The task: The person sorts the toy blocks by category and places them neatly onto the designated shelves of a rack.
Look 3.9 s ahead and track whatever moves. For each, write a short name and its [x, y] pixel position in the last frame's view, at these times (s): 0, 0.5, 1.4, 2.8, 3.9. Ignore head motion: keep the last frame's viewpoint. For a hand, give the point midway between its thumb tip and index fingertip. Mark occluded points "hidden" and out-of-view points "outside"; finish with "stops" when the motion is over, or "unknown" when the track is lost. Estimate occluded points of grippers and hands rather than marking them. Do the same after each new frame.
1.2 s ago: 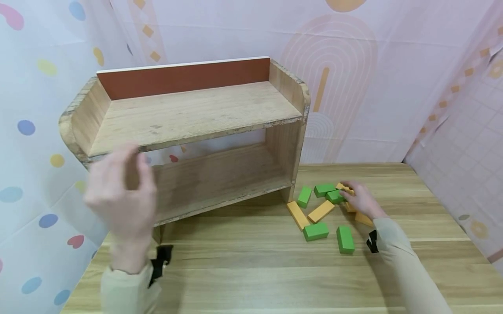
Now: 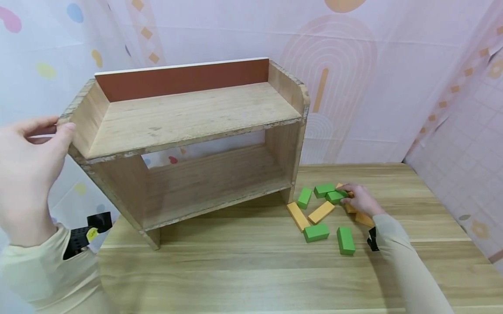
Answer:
green toy block: [336, 197] [337, 197] [337, 197] [313, 156] [240, 117]
right hand: [326, 194] [328, 195] [329, 195] [307, 159] [235, 120]

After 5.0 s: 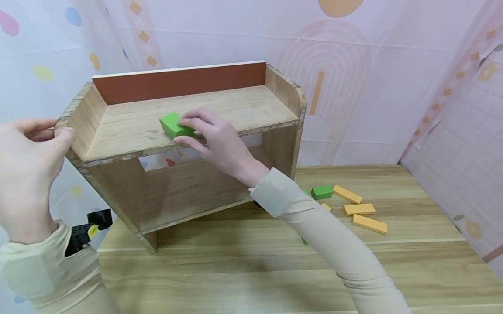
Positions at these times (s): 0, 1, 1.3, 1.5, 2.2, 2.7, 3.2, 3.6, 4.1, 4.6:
green toy block: [176, 126] [153, 124] [140, 125] stops
green toy block: [304, 240] [304, 240] [304, 240] [304, 240] [304, 240] [304, 240] [304, 240] [304, 240] [304, 240] [312, 233]
right hand: [167, 134] [146, 147] [134, 149] [129, 151] [175, 150] [229, 166] [275, 186] [294, 204] [305, 223] [304, 232]

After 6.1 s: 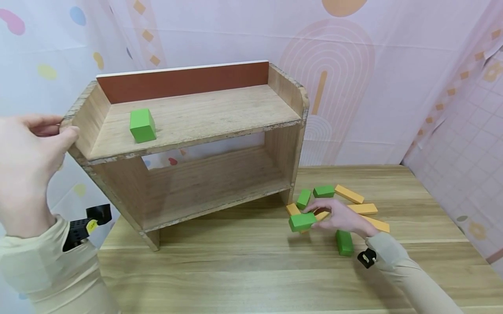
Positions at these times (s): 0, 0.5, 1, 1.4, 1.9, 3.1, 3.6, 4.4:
green toy block: [303, 222] [289, 211] [275, 200] [263, 191] [246, 174] [213, 130] [199, 123] [192, 124]
right hand: [295, 219] [282, 208] [270, 197] [260, 189] [245, 175] [211, 133] [194, 125] [188, 139]

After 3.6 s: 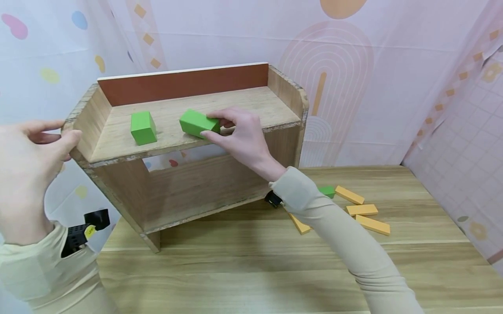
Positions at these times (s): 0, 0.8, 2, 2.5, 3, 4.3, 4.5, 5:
green toy block: [199, 125] [192, 126] [171, 122] stops
right hand: [195, 127] [189, 141] [163, 142] [169, 142] [215, 149] [293, 187] [293, 188] [294, 193]

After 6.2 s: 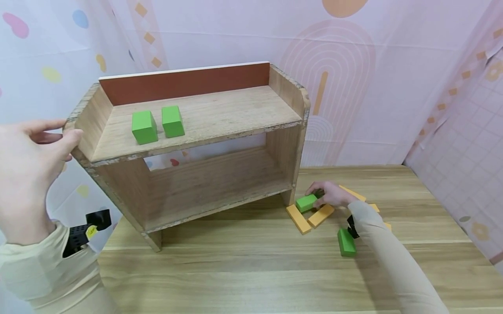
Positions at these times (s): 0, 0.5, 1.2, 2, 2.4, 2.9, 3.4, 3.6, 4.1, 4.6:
green toy block: [307, 203] [310, 199] [314, 182] [306, 169] [289, 159] [262, 135] [238, 125] [232, 124] [221, 121] [215, 122]
right hand: [297, 200] [301, 197] [305, 181] [299, 170] [284, 159] [259, 136] [235, 126] [228, 126] [216, 127] [210, 135]

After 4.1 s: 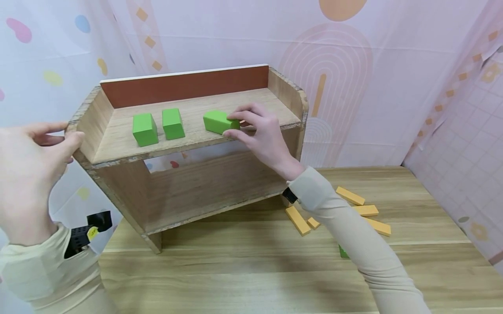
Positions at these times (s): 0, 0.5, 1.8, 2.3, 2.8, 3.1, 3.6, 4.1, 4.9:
green toy block: [221, 123] [215, 124] [200, 119] stops
right hand: [216, 128] [210, 136] [191, 138] [198, 141] [232, 147] [256, 160] [290, 177] [312, 178] [315, 194]

